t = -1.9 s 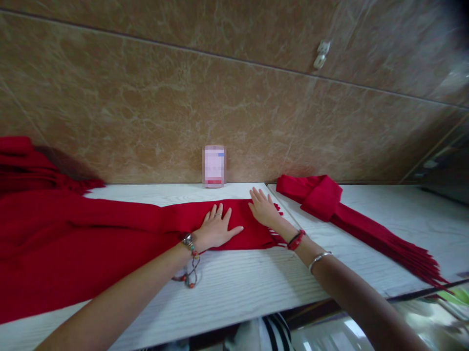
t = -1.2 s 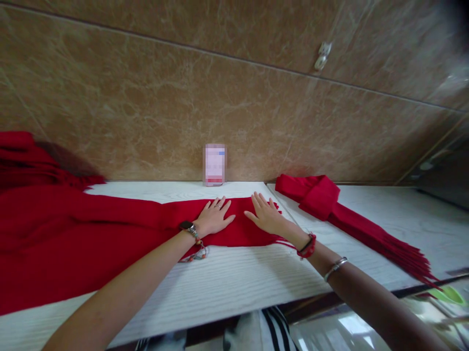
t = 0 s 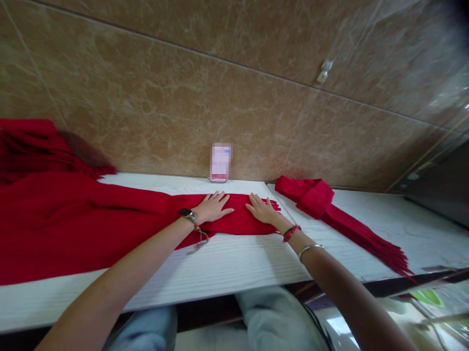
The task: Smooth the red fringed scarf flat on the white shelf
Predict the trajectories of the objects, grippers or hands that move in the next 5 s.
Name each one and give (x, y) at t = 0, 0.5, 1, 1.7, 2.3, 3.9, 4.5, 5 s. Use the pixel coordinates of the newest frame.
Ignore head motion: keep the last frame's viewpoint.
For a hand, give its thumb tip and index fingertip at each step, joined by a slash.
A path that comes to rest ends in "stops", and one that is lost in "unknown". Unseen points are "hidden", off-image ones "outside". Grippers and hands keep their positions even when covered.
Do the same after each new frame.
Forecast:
red fringed scarf: (143, 216) (154, 227) (152, 227) (152, 224) (150, 222) (148, 216) (151, 209) (152, 211)
left hand: (233, 209)/(228, 197) (175, 222)/(186, 210) (148, 208)/(155, 191) (131, 236)/(144, 236) (125, 225)/(140, 215) unknown
right hand: (250, 209)/(246, 203) (222, 226)/(217, 206) (218, 239)/(211, 229) (224, 233)/(208, 227) (222, 242)/(211, 227) (232, 234)/(220, 228) (233, 226)/(226, 229) (235, 232)/(225, 234)

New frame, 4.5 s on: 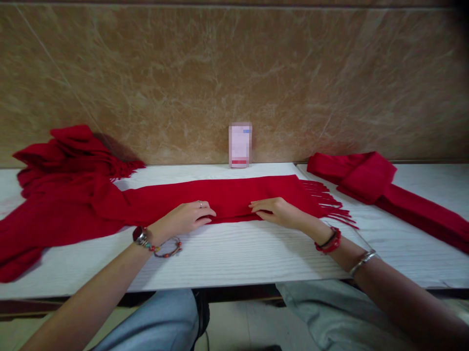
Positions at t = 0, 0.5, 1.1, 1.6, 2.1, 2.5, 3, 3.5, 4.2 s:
left hand: (210, 218)/(215, 217) (212, 222)/(217, 223) (207, 216)/(219, 214) (210, 220)/(216, 219) (229, 215)/(232, 199) (227, 212)/(230, 196) (239, 198)/(240, 185) (244, 199)/(244, 186) (245, 199)/(244, 186)
right hand: (257, 213)/(249, 216) (259, 219)/(249, 221) (263, 212)/(243, 213) (259, 221)/(242, 218) (256, 224)/(242, 212) (259, 211)/(254, 195) (264, 190)/(260, 176) (289, 188)/(284, 184) (282, 193)/(279, 182)

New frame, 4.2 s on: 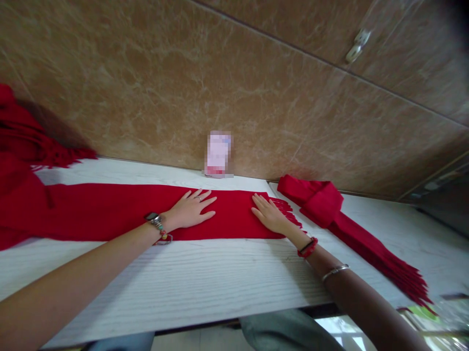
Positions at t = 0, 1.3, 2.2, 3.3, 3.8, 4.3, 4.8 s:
red fringed scarf: (128, 210) (128, 208) (131, 208) (130, 221) (133, 217) (132, 216) (130, 216)
left hand: (215, 213)/(216, 198) (214, 212)/(213, 196) (212, 212)/(213, 197) (151, 196)/(151, 192) (120, 192)/(123, 193) (103, 193)/(111, 182) unknown
right hand: (253, 210)/(252, 198) (225, 203)/(224, 189) (242, 220)/(237, 202) (195, 223)/(192, 206) stops

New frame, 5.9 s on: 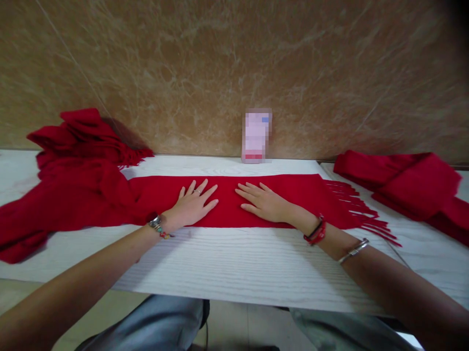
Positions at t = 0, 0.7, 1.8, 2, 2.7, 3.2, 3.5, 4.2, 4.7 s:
left hand: (216, 201)/(216, 186) (213, 222)/(228, 217) (231, 217)/(235, 220) (231, 218)/(235, 220) (223, 218)/(227, 217) (220, 218)/(221, 218) (212, 218)/(216, 222) (214, 214)/(218, 219) (210, 220)/(228, 222)
right hand: (241, 207)/(234, 192) (259, 228)/(250, 224) (274, 215)/(270, 219) (274, 216)/(264, 215) (264, 220)/(258, 219) (246, 219)/(248, 222) (245, 218)/(251, 222) (239, 219)/(245, 222) (241, 228)/(235, 225)

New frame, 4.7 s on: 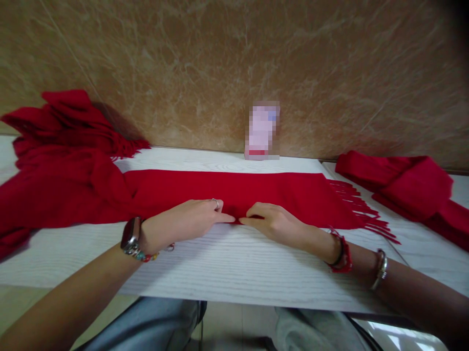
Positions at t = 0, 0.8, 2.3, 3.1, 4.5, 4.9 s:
left hand: (213, 218)/(232, 220) (220, 216)/(228, 198) (210, 196)/(208, 180) (207, 187)/(208, 174) (218, 199)/(221, 183) (217, 180)/(222, 173)
right hand: (247, 227)/(240, 224) (251, 221)/(239, 219) (245, 195)/(240, 181) (246, 188)/(242, 175) (329, 204)/(318, 193) (244, 225)/(235, 206)

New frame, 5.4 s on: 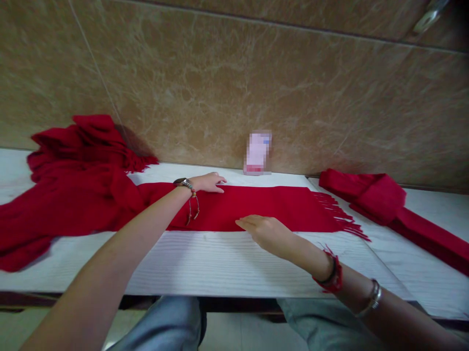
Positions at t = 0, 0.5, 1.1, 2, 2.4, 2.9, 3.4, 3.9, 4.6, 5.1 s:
left hand: (222, 192)/(225, 183) (190, 228)/(201, 222) (170, 222)/(177, 223) (162, 227)/(182, 220) (180, 222)/(190, 212) (183, 220)/(197, 213) (194, 203)/(203, 192) (187, 189)/(194, 180) (190, 198)/(195, 187) (190, 197)/(196, 187)
right hand: (251, 229)/(234, 224) (243, 224)/(233, 221) (202, 224)/(202, 226) (201, 231)/(189, 228) (200, 232)/(188, 230) (202, 232)/(187, 233) (202, 233)/(187, 234) (200, 231)/(186, 231) (201, 203)/(202, 189) (288, 197)/(283, 193)

